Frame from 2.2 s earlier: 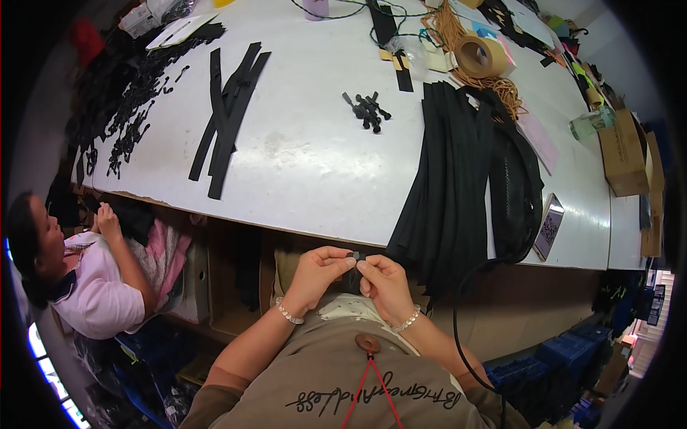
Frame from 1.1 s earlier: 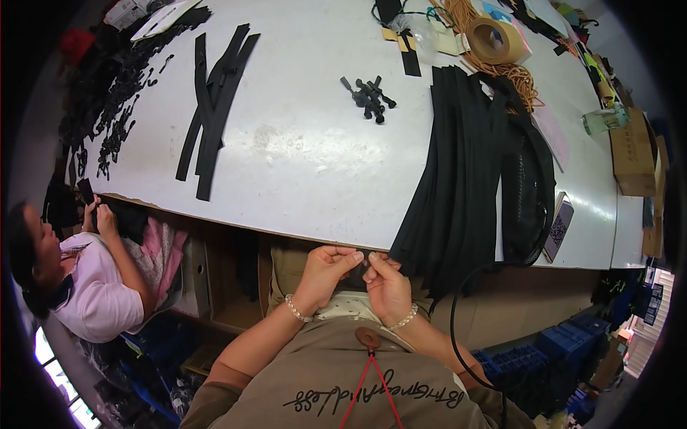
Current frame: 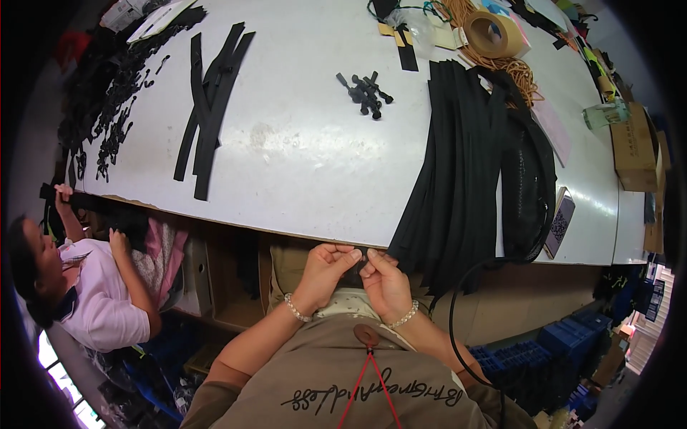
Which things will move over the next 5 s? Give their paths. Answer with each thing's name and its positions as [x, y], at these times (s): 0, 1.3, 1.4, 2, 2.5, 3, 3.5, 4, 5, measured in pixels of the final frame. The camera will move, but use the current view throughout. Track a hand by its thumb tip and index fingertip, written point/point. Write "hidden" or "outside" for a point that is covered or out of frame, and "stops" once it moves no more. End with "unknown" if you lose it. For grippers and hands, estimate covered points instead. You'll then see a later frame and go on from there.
left hand: [356, 255]/[357, 252] [352, 273]/[351, 268] [350, 268]/[349, 263] [354, 251]/[356, 251] [353, 252]/[357, 252] [349, 256]/[350, 255] [356, 252]/[357, 252] [351, 257]/[352, 254] [351, 282]/[349, 276]
right hand: [374, 252]/[379, 254] [366, 275]/[365, 269] [365, 271]/[363, 267] [372, 254]/[370, 254] [371, 252]/[373, 253] [368, 259]/[367, 256] [373, 251]/[378, 255] [368, 254]/[370, 255] [367, 283]/[371, 276]

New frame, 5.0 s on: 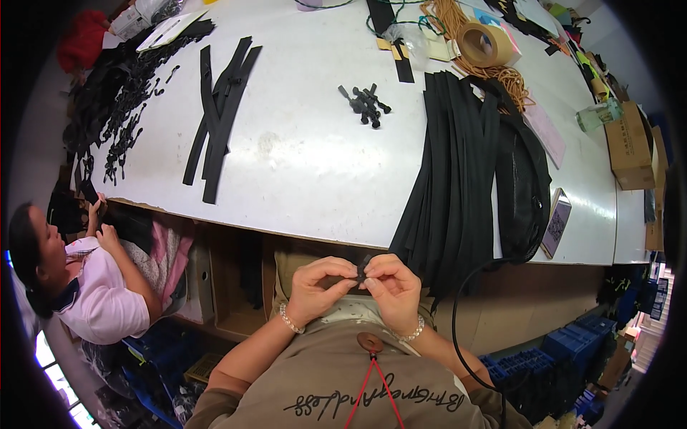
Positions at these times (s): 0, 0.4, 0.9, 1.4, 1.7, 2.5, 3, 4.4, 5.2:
left hand: [353, 283]/[352, 276] [351, 288]/[349, 281] [351, 288]/[349, 281] [349, 270]/[350, 266] [356, 257]/[358, 258] [357, 255]/[359, 257] [352, 259]/[351, 260] stops
right hand: [368, 283]/[372, 276] [369, 287]/[371, 282] [366, 288]/[367, 282] [363, 273]/[362, 271] [371, 259]/[370, 257] [369, 255]/[373, 255] [361, 264]/[364, 265] [362, 262]/[368, 262] [367, 258]/[366, 257]

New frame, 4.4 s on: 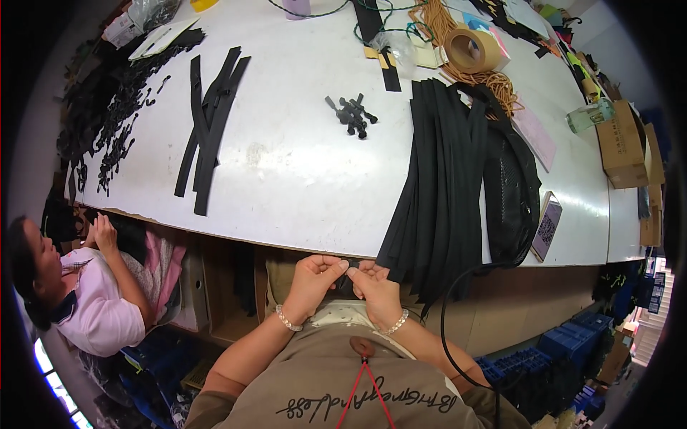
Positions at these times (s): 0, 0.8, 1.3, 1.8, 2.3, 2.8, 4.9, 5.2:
left hand: [344, 264]/[344, 267] [343, 267]/[344, 269] [338, 296]/[337, 293] [340, 287]/[339, 281] [348, 267]/[348, 267] [349, 268]/[349, 267] [347, 271]/[347, 269] [340, 276]/[339, 271]
right hand: [352, 270]/[357, 271] [356, 266]/[355, 265] [355, 291]/[356, 286] [354, 290]/[354, 286] [362, 263]/[360, 264] [364, 263]/[363, 266] [361, 264]/[359, 265] [353, 272]/[350, 269]

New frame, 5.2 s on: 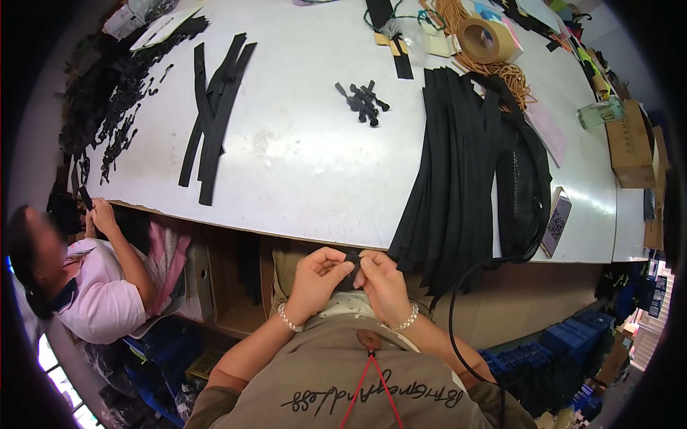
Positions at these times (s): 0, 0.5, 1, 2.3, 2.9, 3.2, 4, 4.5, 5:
black zipper strip with slider: [351, 271] [357, 280] [355, 276] [360, 291] [354, 279] [360, 271] [349, 276] [356, 290] [356, 272]
left hand: [350, 267]/[349, 262] [350, 280]/[349, 275] [354, 270]/[352, 265] [352, 289]/[350, 287] [351, 273]/[349, 268] [356, 258]/[356, 256] [347, 276]/[343, 269] unknown
right hand: [363, 264]/[360, 260] [365, 281]/[367, 276] [364, 270]/[364, 266] [370, 291]/[370, 287] [363, 271]/[363, 267] [370, 254]/[371, 255] [360, 272]/[362, 265] [363, 294]/[367, 290] [368, 260]/[367, 259]

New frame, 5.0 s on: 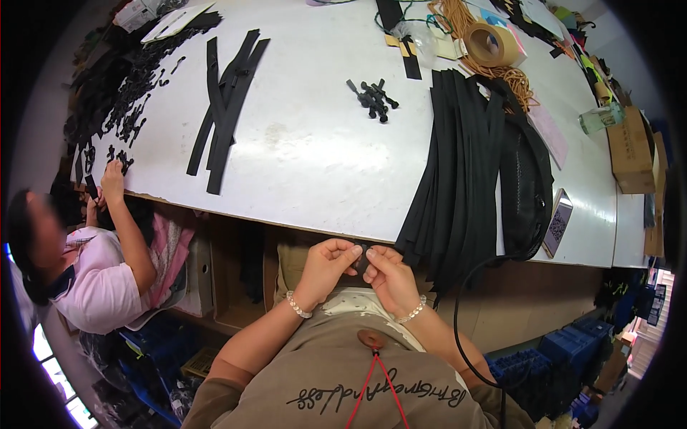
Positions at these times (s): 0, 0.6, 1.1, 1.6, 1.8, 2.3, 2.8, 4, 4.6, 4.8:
black zipper strip with slider: [361, 266] [363, 265] [353, 268] [364, 289] [361, 289] [356, 302] [349, 327] [365, 299] [367, 284] [366, 283]
left hand: [359, 252]/[359, 253] [362, 252]/[364, 252] [350, 260]/[349, 254] [360, 281]/[358, 277] [357, 279]/[356, 276] [356, 276]/[351, 283] [350, 291]/[344, 302] [353, 269]/[353, 262] [360, 245]/[361, 246] [362, 246]/[364, 248]
right hand: [373, 254]/[372, 254] [377, 249]/[382, 251] [368, 259]/[367, 257] [372, 278]/[372, 272] [373, 273]/[364, 260] [353, 289]/[348, 286] [355, 312]/[349, 308] [367, 270]/[368, 266] [378, 249]/[378, 249] [376, 247]/[382, 252]

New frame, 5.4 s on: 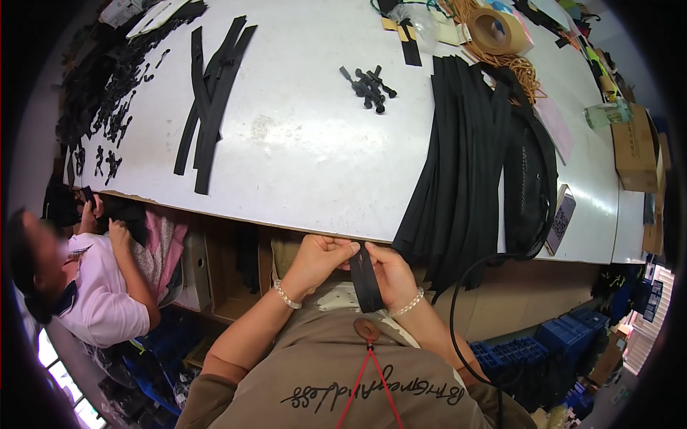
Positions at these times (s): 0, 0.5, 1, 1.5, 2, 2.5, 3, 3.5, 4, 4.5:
black zipper strip with slider: [365, 280] [366, 284] [369, 283] [363, 302] [362, 318] [363, 317] [363, 316] [360, 297] [361, 292] [353, 295]
left hand: [357, 248]/[359, 247] [364, 244]/[370, 248] [368, 245]/[373, 246] [354, 271]/[352, 264] [349, 285]/[349, 283] [353, 286]/[353, 280] [354, 292]/[354, 287] [359, 277]/[365, 268] [363, 265]/[366, 257] [358, 270]/[355, 262]
right hand: [367, 245]/[374, 249] [381, 248]/[387, 255] [381, 246]/[388, 254] [369, 266]/[370, 263] [369, 290]/[372, 284] [371, 290]/[372, 282] [368, 292]/[366, 276] [370, 276]/[372, 261] [378, 269]/[378, 254] [381, 272]/[382, 268]

